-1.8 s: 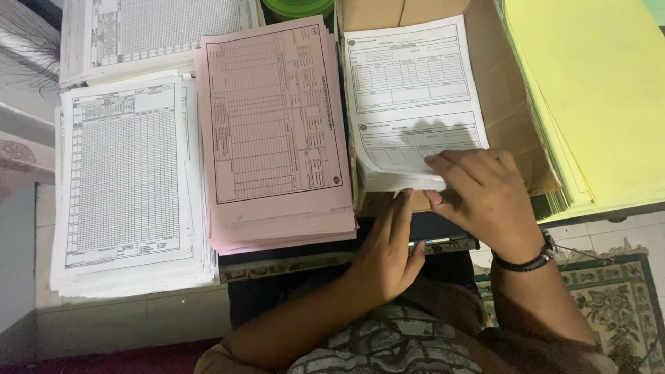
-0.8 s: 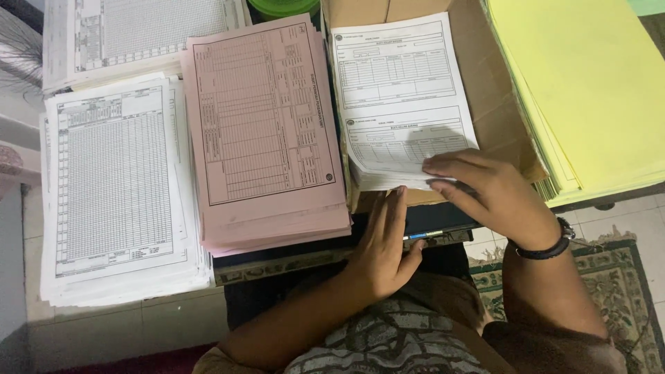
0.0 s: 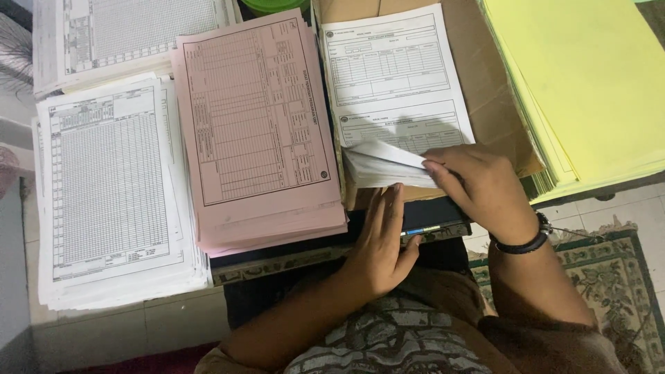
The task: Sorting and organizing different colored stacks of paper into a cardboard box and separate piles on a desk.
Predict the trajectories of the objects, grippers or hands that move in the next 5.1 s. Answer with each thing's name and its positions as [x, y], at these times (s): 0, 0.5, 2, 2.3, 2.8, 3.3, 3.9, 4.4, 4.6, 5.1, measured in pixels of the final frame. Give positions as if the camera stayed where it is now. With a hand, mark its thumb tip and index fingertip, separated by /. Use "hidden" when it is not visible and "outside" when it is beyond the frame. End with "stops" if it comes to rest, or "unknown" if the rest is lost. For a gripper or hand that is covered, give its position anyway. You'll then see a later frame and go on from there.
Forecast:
left hand: [416, 238]/[399, 187] [416, 237]/[401, 185] [416, 238]/[402, 185] [417, 237]/[400, 187] [419, 241]/[401, 189] [422, 243]/[405, 190] [424, 245]/[403, 192] [422, 246]/[400, 191] [422, 246]/[400, 193] [391, 237]/[391, 188]
right hand: [428, 163]/[420, 158] [424, 171]/[412, 165] [429, 167]/[415, 168] [418, 198]/[412, 181] [408, 185]/[415, 177] [410, 187]/[415, 178] [405, 189]/[414, 171] [404, 185]/[406, 167] [404, 185]/[405, 170] [403, 185]/[405, 177]

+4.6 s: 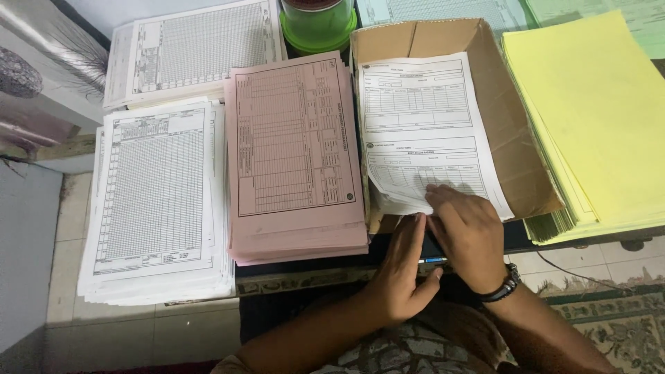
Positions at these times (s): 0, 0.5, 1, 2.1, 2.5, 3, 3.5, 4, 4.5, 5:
stack of white two-table forms: [424, 132] [426, 137] [428, 166] [449, 228] [448, 228] [445, 226] [441, 226] [443, 228] stops
left hand: [441, 271]/[422, 218] [411, 261]/[413, 214] [420, 257]/[405, 208] [468, 347]/[459, 301] [449, 328]/[448, 309] [458, 349]/[459, 322] [353, 308]/[395, 347] [382, 261]/[399, 259] [395, 266]/[411, 270] [404, 270]/[415, 274]
right hand: [426, 212]/[427, 199] [424, 212]/[427, 205] [438, 240]/[444, 231] [453, 327]/[446, 312] [491, 357]/[487, 316] [519, 269]/[474, 262] [513, 266]/[475, 266] [513, 266]/[474, 267] [504, 271]/[469, 260] [498, 271]/[472, 264]

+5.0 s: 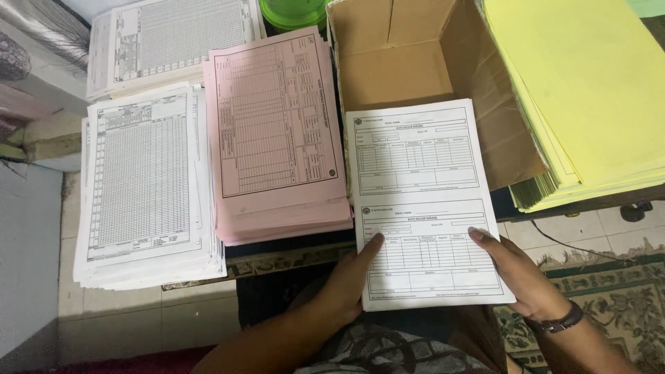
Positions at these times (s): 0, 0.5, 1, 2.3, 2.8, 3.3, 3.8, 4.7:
stack of white two-table forms: [422, 198] [423, 199] [422, 200] [460, 198] [398, 165] [153, 157] [124, 170] [141, 170]
left hand: [379, 236]/[394, 242] [380, 236]/[395, 241] [385, 241]/[390, 241] [403, 249]/[409, 231] [284, 253]/[275, 204] [36, 240]/[58, 216] [28, 232]/[58, 217] [69, 221]/[82, 222]
right hand: [474, 233]/[451, 230] [475, 234]/[457, 226] [470, 236]/[463, 232] [508, 254]/[502, 236] [422, 246]/[413, 216] [143, 232]/[195, 197] [101, 221]/[142, 202] [151, 283]/[153, 240]

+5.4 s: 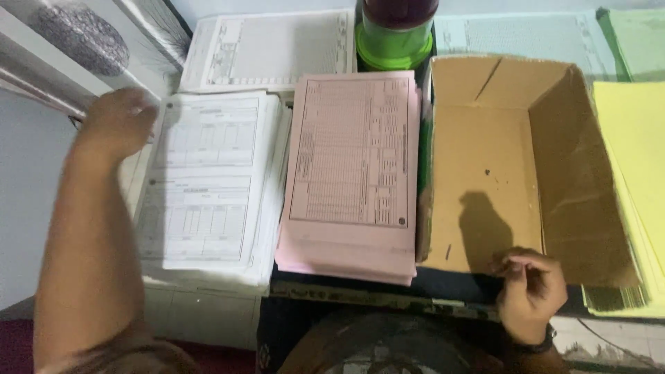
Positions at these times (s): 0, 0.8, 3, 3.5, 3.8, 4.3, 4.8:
stack of white grid forms with yellow backing: [272, 50] [285, 35] hidden [574, 89] [598, 110] [643, 210] outside
left hand: [150, 109]/[145, 107] [239, 55]/[194, 53] unknown
right hand: [517, 263]/[515, 261] [505, 248]/[506, 247] [543, 241]/[540, 226] [589, 229]/[588, 203] [602, 228]/[600, 201] outside outside

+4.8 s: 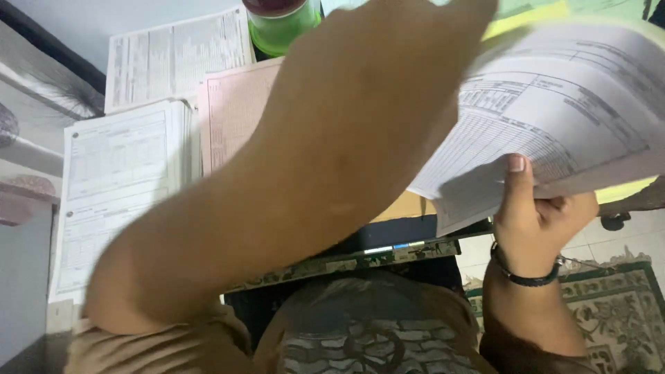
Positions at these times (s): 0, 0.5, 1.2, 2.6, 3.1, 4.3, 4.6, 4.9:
stack of white grid forms with yellow backing: [525, 130] [488, 169] [478, 127] [492, 159] [453, 105] [389, 135] stops
left hand: [385, 51]/[464, 2] [378, 147]/[356, 121] [389, 148]/[345, 95] [396, 190]/[410, 173] [368, 143]/[328, 80] [295, 179]/[291, 155] [309, 183]/[311, 159] [257, 146]/[259, 119]
right hand: [516, 153]/[531, 212] [528, 146]/[541, 147] [483, 157]/[539, 118] [470, 145]/[503, 110] [496, 138]/[525, 90] [405, 209]/[388, 174] [396, 214]/[379, 191] [395, 209]/[378, 197]

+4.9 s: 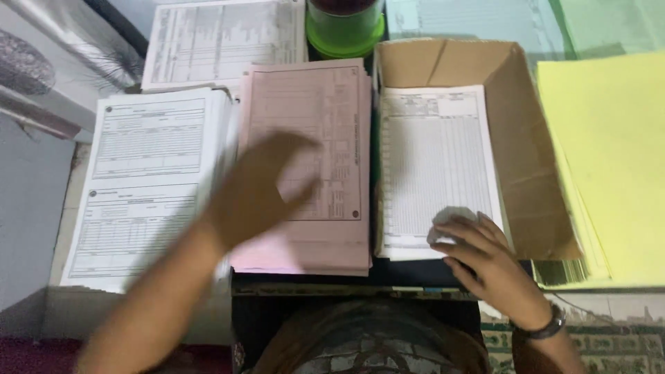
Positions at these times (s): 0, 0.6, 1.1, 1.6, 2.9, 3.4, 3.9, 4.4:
left hand: [317, 179]/[322, 146] [169, 45]/[132, 54] [171, 60]/[153, 53] [172, 64]/[131, 50] [150, 1]/[157, 25] [163, 31]/[158, 30] [154, 46]/[149, 63] [155, 52]/[146, 52]
right hand: [447, 262]/[431, 246] [454, 246]/[450, 240] [458, 244]/[452, 239] [461, 245]/[453, 239] [464, 253]/[461, 248] [465, 256]/[464, 251] [465, 256]/[463, 249] [463, 251]/[461, 245]

